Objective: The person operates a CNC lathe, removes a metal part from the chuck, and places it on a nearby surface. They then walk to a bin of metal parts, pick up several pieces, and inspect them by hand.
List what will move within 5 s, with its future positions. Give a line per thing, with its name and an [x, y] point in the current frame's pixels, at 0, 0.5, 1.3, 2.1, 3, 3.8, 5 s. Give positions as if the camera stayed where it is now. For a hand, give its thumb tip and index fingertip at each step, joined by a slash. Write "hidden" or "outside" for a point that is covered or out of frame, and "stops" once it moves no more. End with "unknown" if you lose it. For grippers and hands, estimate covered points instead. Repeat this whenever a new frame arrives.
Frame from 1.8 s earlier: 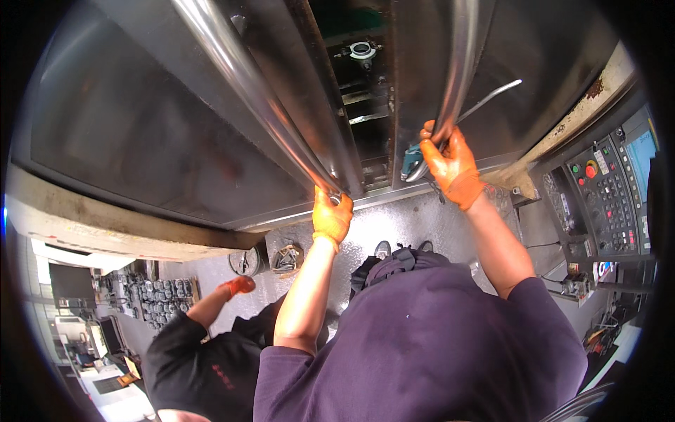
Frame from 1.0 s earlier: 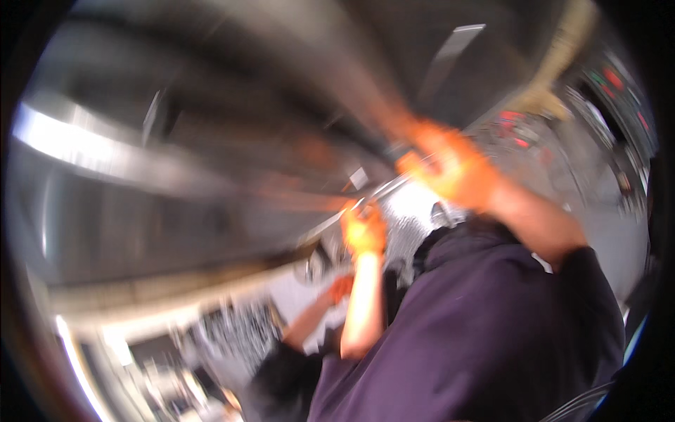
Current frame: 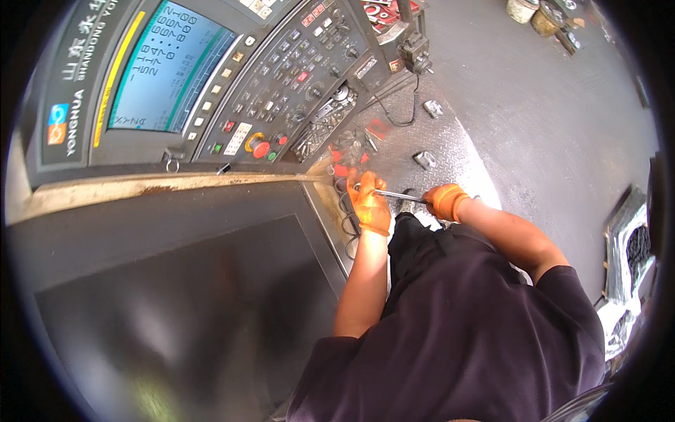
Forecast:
slim steel wrench: [397, 195] [344, 139] hidden hidden hidden hidden hidden
left hand: [368, 176]/[356, 169] [323, 138]/[332, 135] [318, 131]/[312, 122] [428, 189]/[428, 183] [524, 123]/[520, 123] [527, 123]/[524, 121] [560, 107]/[554, 107]
right hand: [429, 207]/[432, 204] [372, 147]/[373, 136] [529, 216]/[528, 218] [592, 175]/[593, 175] [488, 273]/[488, 273] [533, 252]/[529, 251] [587, 151]/[586, 154]

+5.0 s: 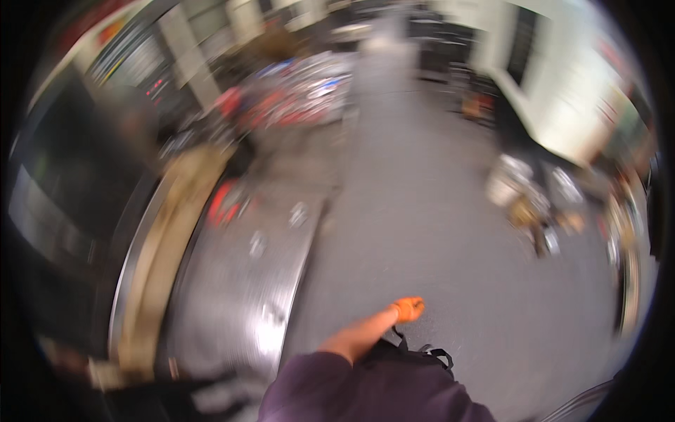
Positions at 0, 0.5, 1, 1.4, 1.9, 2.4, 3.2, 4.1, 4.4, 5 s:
left hand: [419, 304]/[415, 300] outside [335, 416]/[331, 411] outside outside [381, 416]/[371, 416] outside outside outside outside
right hand: [455, 378]/[452, 379] [463, 312]/[464, 313] [361, 376]/[360, 371] [412, 341]/[409, 338] [433, 349]/[428, 345] [474, 356]/[473, 350] [450, 350]/[448, 349] [478, 356]/[480, 353] [469, 354]/[468, 353] [480, 356]/[478, 355]

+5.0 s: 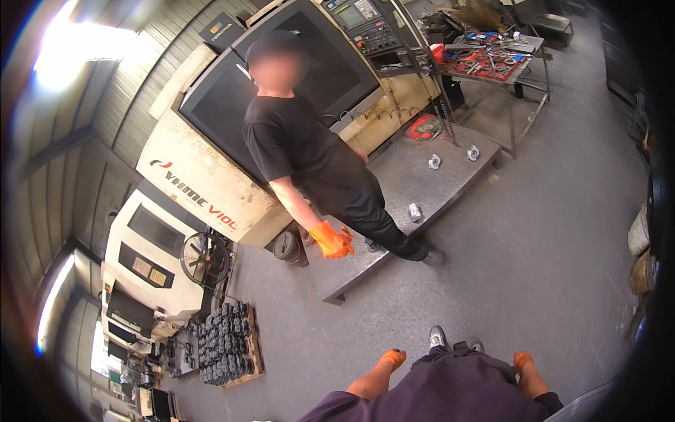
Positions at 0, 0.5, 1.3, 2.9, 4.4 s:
left hand: [404, 354]/[399, 355] [404, 355]/[398, 354] [396, 346]/[392, 345] [559, 384]/[559, 380] unknown
right hand: [515, 366]/[515, 363] [509, 369]/[510, 371] [506, 322]/[507, 322] outside unknown

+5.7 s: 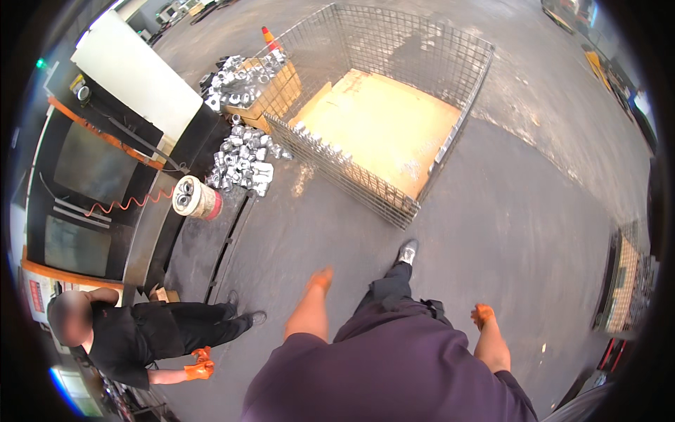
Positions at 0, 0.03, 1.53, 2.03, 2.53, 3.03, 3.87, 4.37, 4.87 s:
left hand: [326, 268]/[318, 272] [331, 257]/[322, 259] [451, 141]/[435, 143] [449, 136]/[435, 138] [449, 136]/[434, 136] [444, 156]/[422, 157] [419, 37]/[409, 43] [429, 36]/[422, 38] [429, 41]/[424, 48]
right hand: [473, 303]/[470, 305] [474, 303]/[471, 305] [453, 85]/[454, 87] [452, 84]/[455, 86] [454, 84]/[455, 85] [492, 94]/[486, 87] [509, 47]/[506, 50] [531, 79]/[531, 81] [432, 15]/[431, 16]

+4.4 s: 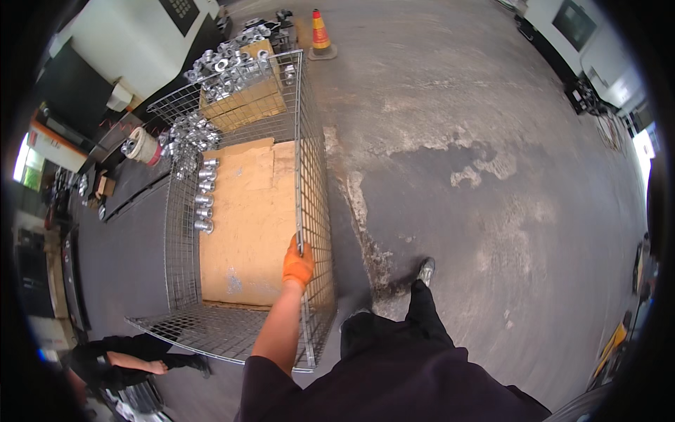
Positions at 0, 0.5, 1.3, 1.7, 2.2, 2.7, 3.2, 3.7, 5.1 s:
silver cast metal housing: hidden hidden hidden hidden hidden hidden [268, 86] [268, 84] [257, 61]
left hand: [305, 245]/[300, 234] [294, 250]/[272, 252] [275, 72]/[259, 83] [270, 85]/[255, 90] [269, 77]/[258, 78] [292, 50]/[290, 57] [297, 51]/[294, 56] [285, 49]/[283, 49] [273, 49]/[267, 51]
right hand: [458, 369]/[459, 369] [482, 174]/[481, 173] [475, 130]/[475, 131] [400, 50]/[403, 51] [308, 30]/[309, 32] [277, 54]/[279, 55] [269, 82]/[269, 83] [265, 82]/[267, 83] [259, 55]/[259, 57]

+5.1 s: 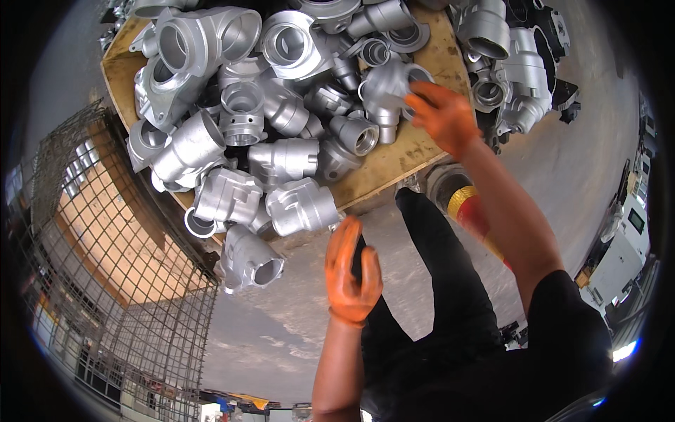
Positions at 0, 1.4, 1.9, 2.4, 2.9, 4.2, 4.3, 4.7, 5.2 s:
silver cast metal housing: [386, 90] [353, 265] [323, 303] [350, 274] [349, 217] stops
silver cast metal housing: [329, 100] [350, 92] [472, 215] [412, 246] [373, 208] [374, 214] stops
silver flanged cast metal housing: [354, 133] [354, 133] [354, 133] [354, 133] [354, 133] [375, 124] [396, 116] [456, 114] [555, 139]
left hand: [366, 249]/[358, 227] [377, 291]/[328, 277] [348, 327]/[304, 335] [347, 282]/[346, 278] [358, 232]/[349, 230] [370, 234]/[368, 224] [369, 235]/[367, 226] [365, 244]/[364, 235] [351, 253]/[351, 244]
right hand: [409, 102]/[412, 90] [379, 104]/[380, 84] [490, 247]/[493, 231] [427, 247]/[426, 239] [377, 220]/[378, 219] [393, 119]/[394, 117] [412, 116]/[407, 124] [492, 124]/[480, 134] [563, 166]/[549, 164]

